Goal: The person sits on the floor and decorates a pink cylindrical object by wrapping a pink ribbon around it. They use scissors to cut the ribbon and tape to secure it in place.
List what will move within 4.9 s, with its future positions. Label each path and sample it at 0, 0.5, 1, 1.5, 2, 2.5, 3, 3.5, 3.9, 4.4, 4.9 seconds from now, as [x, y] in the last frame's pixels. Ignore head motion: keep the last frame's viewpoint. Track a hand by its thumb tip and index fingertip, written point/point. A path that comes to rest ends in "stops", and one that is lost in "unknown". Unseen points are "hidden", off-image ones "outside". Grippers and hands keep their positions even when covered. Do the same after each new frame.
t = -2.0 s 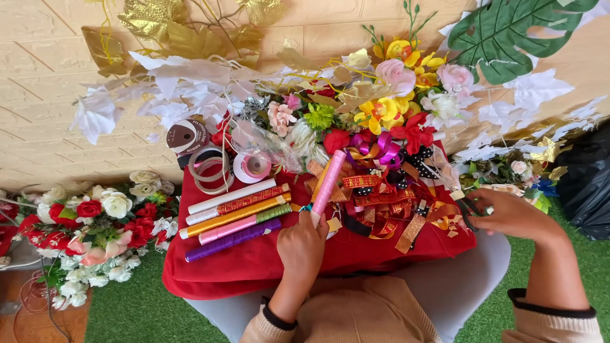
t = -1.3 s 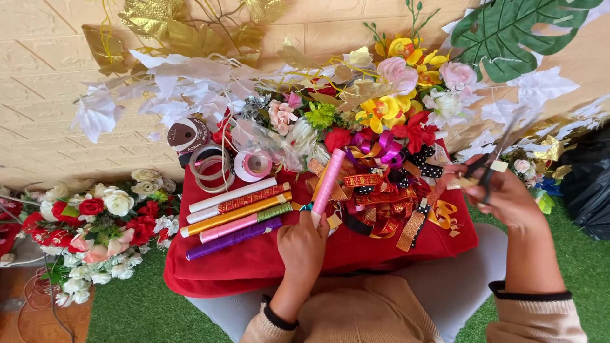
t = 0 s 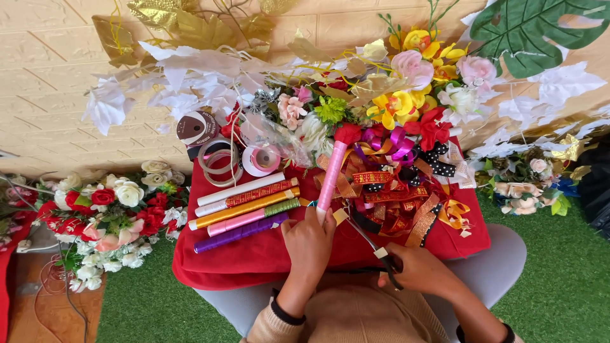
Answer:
pink ribbon-wrapped tube: [330, 183] [336, 184] [337, 185] [337, 185] [335, 185] [331, 185] [332, 184] [331, 185] [331, 185] [323, 185] [290, 189]
black-handled scissors: [376, 250] [369, 243] [368, 240] [367, 239] [367, 238] [375, 229] [394, 195] [380, 194] [389, 204] stops
beige masking tape roll: [338, 217] [340, 218] [342, 218] [342, 218] [341, 219] [337, 219] [338, 219] [337, 219] [336, 219] [331, 221] [312, 212]
left hand: [328, 212]/[319, 220] [332, 213]/[319, 217] [334, 214]/[322, 225] [334, 214]/[321, 225] [332, 214]/[321, 225] [328, 214]/[317, 224] [328, 214]/[317, 225] [328, 214]/[315, 224] [327, 215]/[315, 224] [323, 216]/[312, 226] [301, 212]/[293, 216]
right hand: [373, 279]/[382, 261] [367, 273]/[375, 261] [364, 268]/[366, 258] [365, 268]/[369, 261] [366, 268]/[370, 261] [372, 256]/[380, 239] [418, 219]/[418, 201] [390, 200]/[387, 191] [371, 186]/[374, 185] [373, 187]/[373, 184] [375, 211]/[373, 207]

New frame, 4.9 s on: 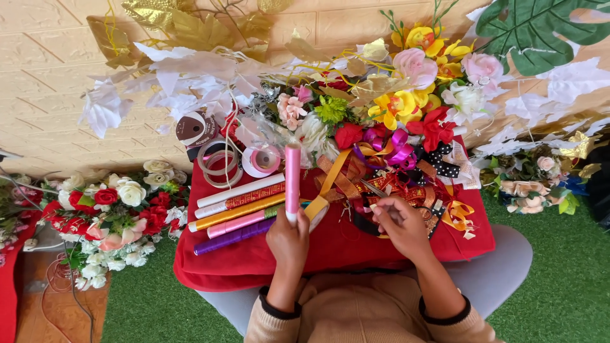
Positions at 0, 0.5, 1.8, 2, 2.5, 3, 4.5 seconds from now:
pink ribbon-wrapped tube: [293, 189] [334, 216] [334, 196] [335, 192] [332, 191] [332, 192] [327, 194]
beige masking tape roll: [315, 212] [317, 226] [326, 233] [326, 232] [322, 231] [321, 231] [327, 231]
left hand: [303, 212]/[295, 216] [323, 233]/[313, 232] [338, 226]/[341, 231] [340, 225]/[341, 228] [335, 221]/[340, 225] [335, 224]/[340, 228] [331, 223]/[334, 229]
right hand: [378, 211]/[377, 207] [369, 223]/[368, 221] [354, 230]/[358, 227] [352, 224]/[357, 221] [345, 227]/[347, 223] [342, 227]/[349, 225] [351, 229]/[348, 225]

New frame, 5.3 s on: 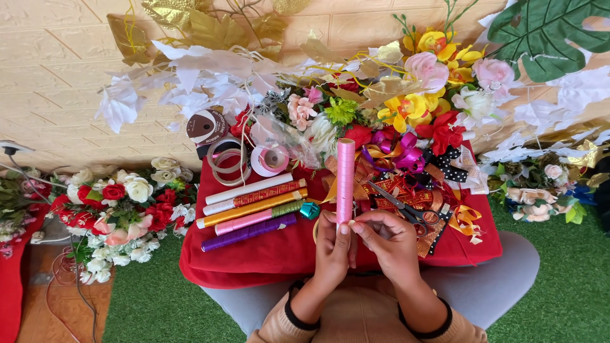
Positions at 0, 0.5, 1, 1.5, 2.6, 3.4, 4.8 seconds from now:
pink ribbon-wrapped tube: [345, 192] [346, 192] [348, 192] [349, 193] [352, 195] [350, 205] [360, 205]
left hand: [345, 227]/[344, 227] [347, 227]/[345, 228] [347, 227]/[346, 228] [350, 227]/[347, 229] [352, 228]/[350, 231] [345, 224]/[356, 225] [351, 223]/[366, 228]
right hand: [355, 226]/[356, 222] [357, 226]/[358, 222] [358, 226]/[359, 221] [358, 224]/[359, 220] [360, 225]/[361, 221] [378, 227]/[381, 216] [376, 233]/[374, 227]

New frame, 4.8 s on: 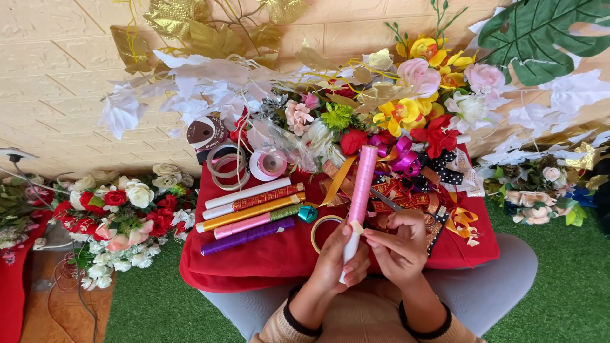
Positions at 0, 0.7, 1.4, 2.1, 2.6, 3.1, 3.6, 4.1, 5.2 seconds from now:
pink ribbon-wrapped tube: [357, 210] [353, 210] [355, 208] [353, 211] [304, 206] [246, 211] [264, 211] [283, 206] [349, 141]
magenta satin ribbon: [401, 154] [401, 154] [401, 154] [401, 154] [401, 154] [401, 154] [399, 181] [441, 162] hidden
left hand: [349, 227]/[364, 232] [346, 228]/[360, 229] [349, 229]/[355, 235] [343, 232]/[358, 235] [301, 228]/[316, 230] [249, 231]/[263, 227] [267, 232]/[277, 231] [296, 229]/[295, 222] [387, 160]/[371, 160]
right hand: [373, 236]/[371, 231] [372, 235]/[367, 230] [367, 237]/[361, 225] [369, 245]/[361, 234] [418, 185]/[417, 174] [380, 172]/[384, 161] [408, 161]/[398, 156] [418, 116]/[416, 109] [484, 124]/[482, 109]

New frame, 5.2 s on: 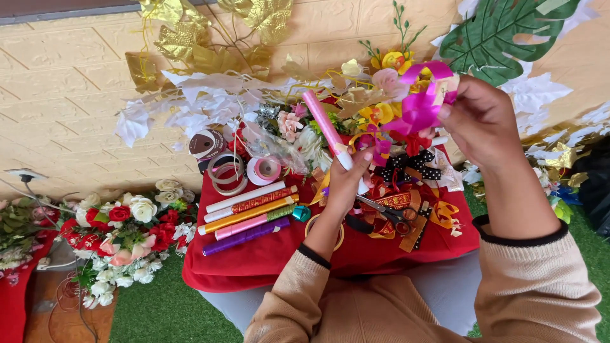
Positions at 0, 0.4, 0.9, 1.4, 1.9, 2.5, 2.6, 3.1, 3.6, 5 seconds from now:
pink ribbon-wrapped tube: [334, 141] [315, 134] [284, 147] [276, 182] [233, 188] [290, 175] [287, 175] [315, 178] [316, 171] [316, 179]
magenta satin ribbon: [416, 110] [447, 106] [466, 117] hidden [416, 163] hidden hidden hidden hidden [350, 210]
left hand: [368, 156]/[354, 157] [355, 154]/[349, 155] [326, 173]/[311, 167] [308, 225]/[301, 220] [265, 219]/[255, 214] [350, 212]/[328, 200] [347, 206]/[326, 200] [358, 206]/[340, 197] [352, 208]/[339, 203] [349, 207]/[336, 201]
right hand: [438, 112]/[435, 100] [491, 80]/[488, 62] [530, 70]/[535, 57] [544, 64]/[538, 55] [477, 94]/[474, 88] [376, 177]/[367, 176] [371, 184]/[366, 184] [363, 189]/[354, 184] [365, 186]/[360, 188] [376, 176]/[374, 175]

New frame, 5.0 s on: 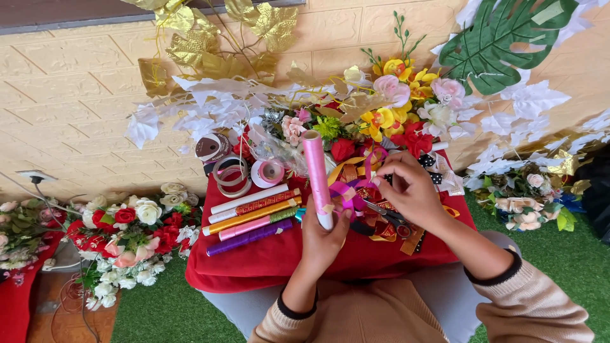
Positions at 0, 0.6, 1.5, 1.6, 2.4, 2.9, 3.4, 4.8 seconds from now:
pink ribbon-wrapped tube: [319, 182] [299, 176] [292, 175] [292, 176] [313, 179] [321, 180] [327, 179] [289, 178]
magenta satin ribbon: [353, 189] [342, 186] [341, 185] [340, 185] [348, 185] [347, 193] [351, 199] [350, 183]
left hand: [351, 211]/[338, 204] [327, 204]/[317, 196] [322, 204]/[313, 196] [321, 203]/[313, 196] [337, 213]/[326, 208] [341, 214]/[330, 208] [343, 216]/[331, 208] [324, 205]/[310, 200]
right hand: [379, 180]/[377, 179] [385, 181]/[386, 181] [334, 224]/[332, 227] [335, 229]/[333, 231] [351, 201]/[342, 196] [361, 200]/[349, 201] [360, 208]/[356, 210] [361, 170]/[360, 164]

